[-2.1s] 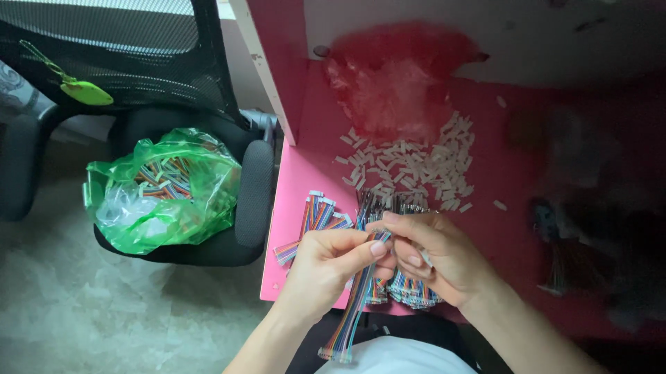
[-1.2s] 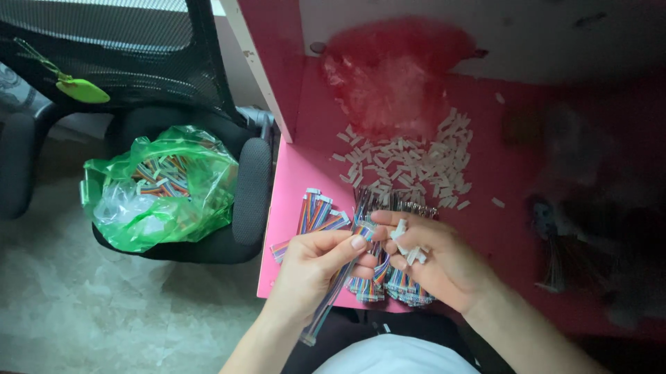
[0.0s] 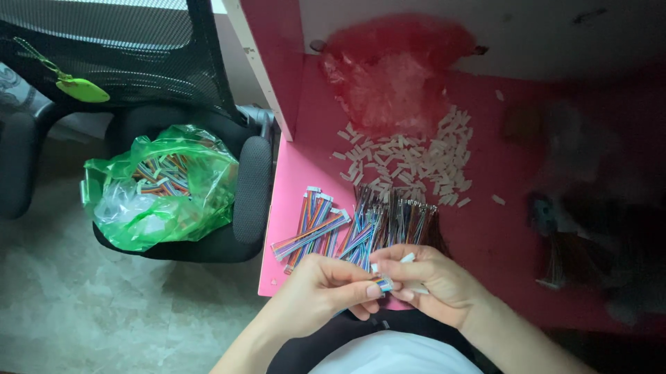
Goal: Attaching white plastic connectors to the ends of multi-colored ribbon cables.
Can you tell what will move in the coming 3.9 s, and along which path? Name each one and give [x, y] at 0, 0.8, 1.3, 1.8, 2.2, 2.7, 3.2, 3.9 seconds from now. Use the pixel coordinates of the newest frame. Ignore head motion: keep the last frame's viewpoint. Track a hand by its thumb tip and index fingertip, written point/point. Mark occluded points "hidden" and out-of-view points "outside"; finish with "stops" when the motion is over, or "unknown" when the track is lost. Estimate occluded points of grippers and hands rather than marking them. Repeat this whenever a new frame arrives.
multi-colored ribbon cable: [349, 303] [325, 308] [323, 304] [321, 304] [321, 304] [321, 303] [322, 308] [354, 276]
handful of white plastic connectors: [414, 278] [428, 280] [430, 277] [429, 278] [429, 278] [421, 254] [416, 253] [407, 258]
left hand: [372, 286]/[383, 290] [367, 284]/[371, 294] [368, 279]/[369, 291] [367, 280]/[369, 291] [367, 282]/[369, 293] [367, 279]/[367, 289] [372, 273]/[370, 286] [366, 270]/[358, 287]
right hand: [385, 266]/[372, 265] [398, 269]/[384, 269] [398, 267]/[383, 267] [400, 267]/[384, 266] [399, 267]/[384, 266] [392, 266]/[380, 263] [379, 264]/[372, 263] [374, 270]/[369, 268]

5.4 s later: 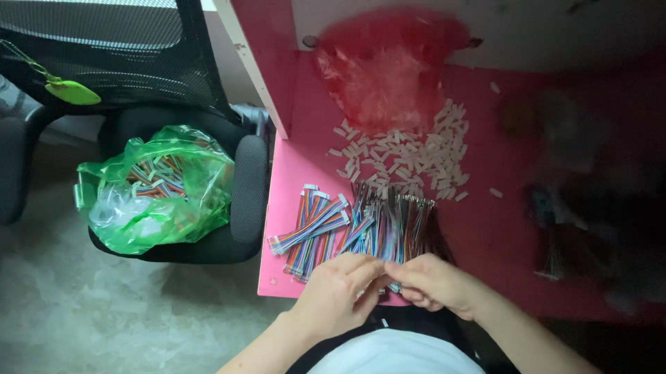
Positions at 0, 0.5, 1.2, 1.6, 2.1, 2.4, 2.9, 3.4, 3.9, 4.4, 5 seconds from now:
multi-colored ribbon cable: [391, 237] [408, 226] [374, 205] [363, 211] [352, 211] [357, 212] [356, 208] [353, 242] [366, 293] [363, 300] [358, 303]
handful of white plastic connectors: hidden hidden hidden [428, 266] [422, 264] [425, 263] [422, 264] [421, 289] hidden hidden hidden
left hand: [378, 291]/[384, 271] [394, 275]/[412, 263] [387, 252]/[396, 246] [390, 254]/[394, 261] [376, 234]/[387, 242] [340, 193]/[357, 190] [379, 243]/[390, 251] [327, 195]/[347, 194] [389, 254]/[399, 257] [383, 259]/[391, 261] [379, 259]/[389, 266]
right hand: [393, 265]/[412, 289] [433, 268]/[434, 289] [403, 255]/[401, 268] [397, 266]/[401, 279] [387, 270]/[397, 283] [389, 267]/[393, 279] [386, 265]/[390, 276] [388, 295]/[386, 308] [386, 219]/[379, 238] [382, 222]/[370, 239] [395, 217]/[403, 254]

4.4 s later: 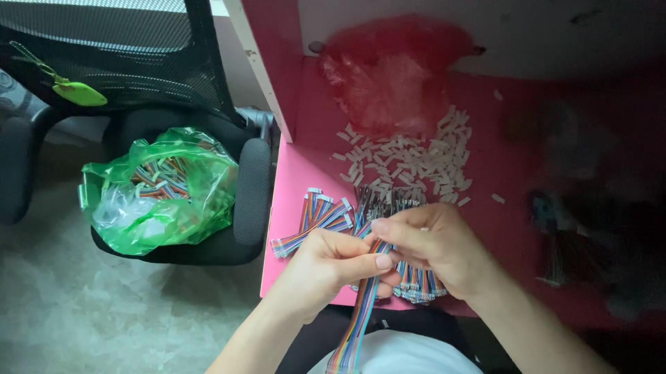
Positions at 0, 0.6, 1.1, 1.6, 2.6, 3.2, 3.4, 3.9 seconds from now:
multi-colored ribbon cable: [364, 301] [360, 304] [351, 294] [350, 293] [335, 313] [325, 315] stops
handful of white plastic connectors: hidden hidden hidden [422, 254] [411, 259] [427, 281] stops
white plastic connector: hidden hidden hidden hidden [381, 262] [390, 277] [389, 278] [384, 275]
left hand: [385, 261]/[393, 263] [381, 261]/[391, 268] [373, 242]/[383, 249] [373, 240]/[387, 245] [372, 271]/[385, 276] [369, 287]/[377, 294] [370, 287]/[376, 295] [370, 286]/[371, 296]
right hand: [384, 224]/[372, 241] [397, 219]/[405, 257] [388, 219]/[364, 232] [401, 213]/[365, 231] [388, 265]/[370, 261] [398, 271]/[385, 270] [399, 273]/[385, 272] [394, 269]/[381, 269]

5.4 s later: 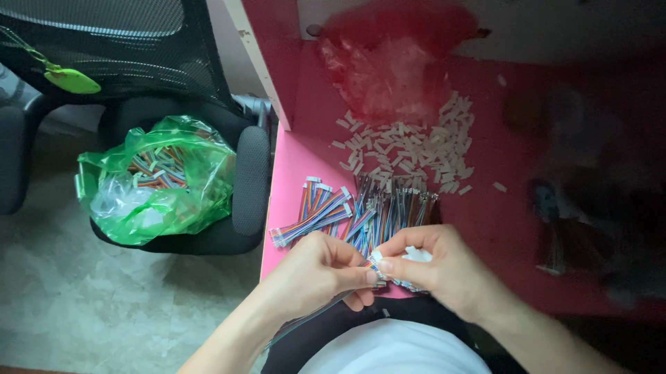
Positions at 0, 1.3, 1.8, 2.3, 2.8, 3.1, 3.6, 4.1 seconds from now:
multi-colored ribbon cable: [321, 308] [367, 261] [360, 256] [317, 226] stops
multi-colored ribbon cable: hidden hidden hidden hidden hidden [409, 234] [402, 221] [408, 204]
handful of white plastic connectors: [417, 253] [415, 251] [409, 245] [466, 236] [452, 248] [442, 256] [425, 270] hidden
white plastic connector: [377, 259] [377, 256] [373, 245] [339, 206] hidden hidden hidden hidden
left hand: [377, 275]/[372, 289] [371, 264]/[359, 280] [367, 259]/[354, 278] [379, 270]/[371, 252] [390, 263]/[384, 256] [389, 273]/[387, 261] [388, 261]/[396, 240] [390, 248]/[399, 246]
right hand: [381, 267]/[377, 266] [380, 262]/[376, 261] [381, 247]/[375, 247] [444, 199]/[428, 214] [413, 258]/[407, 269] [408, 266]/[412, 276] [408, 231]/[401, 264] [392, 263]/[398, 277]

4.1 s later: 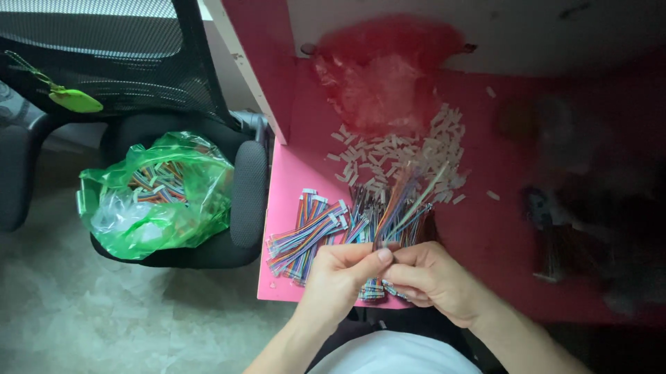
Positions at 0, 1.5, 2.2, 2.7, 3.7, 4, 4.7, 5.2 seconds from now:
multi-colored ribbon cable: [401, 213] [368, 218] [355, 280] [361, 288] [356, 293] [356, 298] [351, 306] [342, 282]
left hand: [384, 257]/[394, 255] [376, 255]/[386, 255] [356, 229]/[369, 234] [377, 246]/[388, 255] [370, 250]/[382, 257] [370, 257]/[382, 260] [371, 260]/[380, 266] [360, 239]/[372, 240]
right hand: [387, 272]/[393, 286] [381, 275]/[388, 291] [388, 272]/[375, 290] [382, 218]/[371, 235] [385, 214]/[361, 240] [382, 222]/[360, 247] [371, 230]/[358, 250] [391, 221]/[356, 233]

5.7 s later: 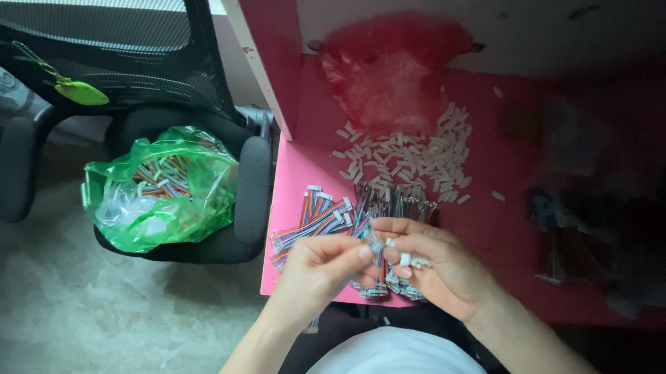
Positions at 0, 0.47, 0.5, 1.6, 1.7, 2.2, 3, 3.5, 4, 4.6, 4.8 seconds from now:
multi-colored ribbon cable: [346, 280] [348, 295] [348, 295] [323, 307] [322, 305] [325, 304] [352, 285] [353, 291] [372, 276] [353, 297] [355, 291]
handful of white plastic connectors: [414, 261] [421, 279] [421, 280] [434, 277] [436, 277] [425, 255] [421, 257] [420, 258] [420, 261] [419, 262] [414, 264]
white plastic connector: [391, 243] [390, 260] [391, 261] [389, 262] [387, 260] [381, 254] [380, 259] [383, 264] [383, 268] [380, 266] [376, 268]
left hand: [365, 251]/[377, 256] [377, 267]/[389, 272] [378, 267]/[389, 272] [376, 275]/[377, 288] [377, 274]/[377, 288] [376, 272]/[374, 285] [370, 265]/[374, 281] [370, 269]/[368, 288] [370, 276]/[362, 293] [374, 276]/[376, 294] [370, 275]/[368, 290]
right hand: [400, 240]/[377, 226] [394, 258]/[376, 254] [394, 258]/[376, 257] [399, 260]/[383, 262] [400, 260]/[384, 262] [389, 263]/[381, 263] [389, 260]/[381, 259] [392, 263]/[382, 264] [395, 267]/[383, 268] [388, 268]/[381, 269] [380, 273]/[377, 272]

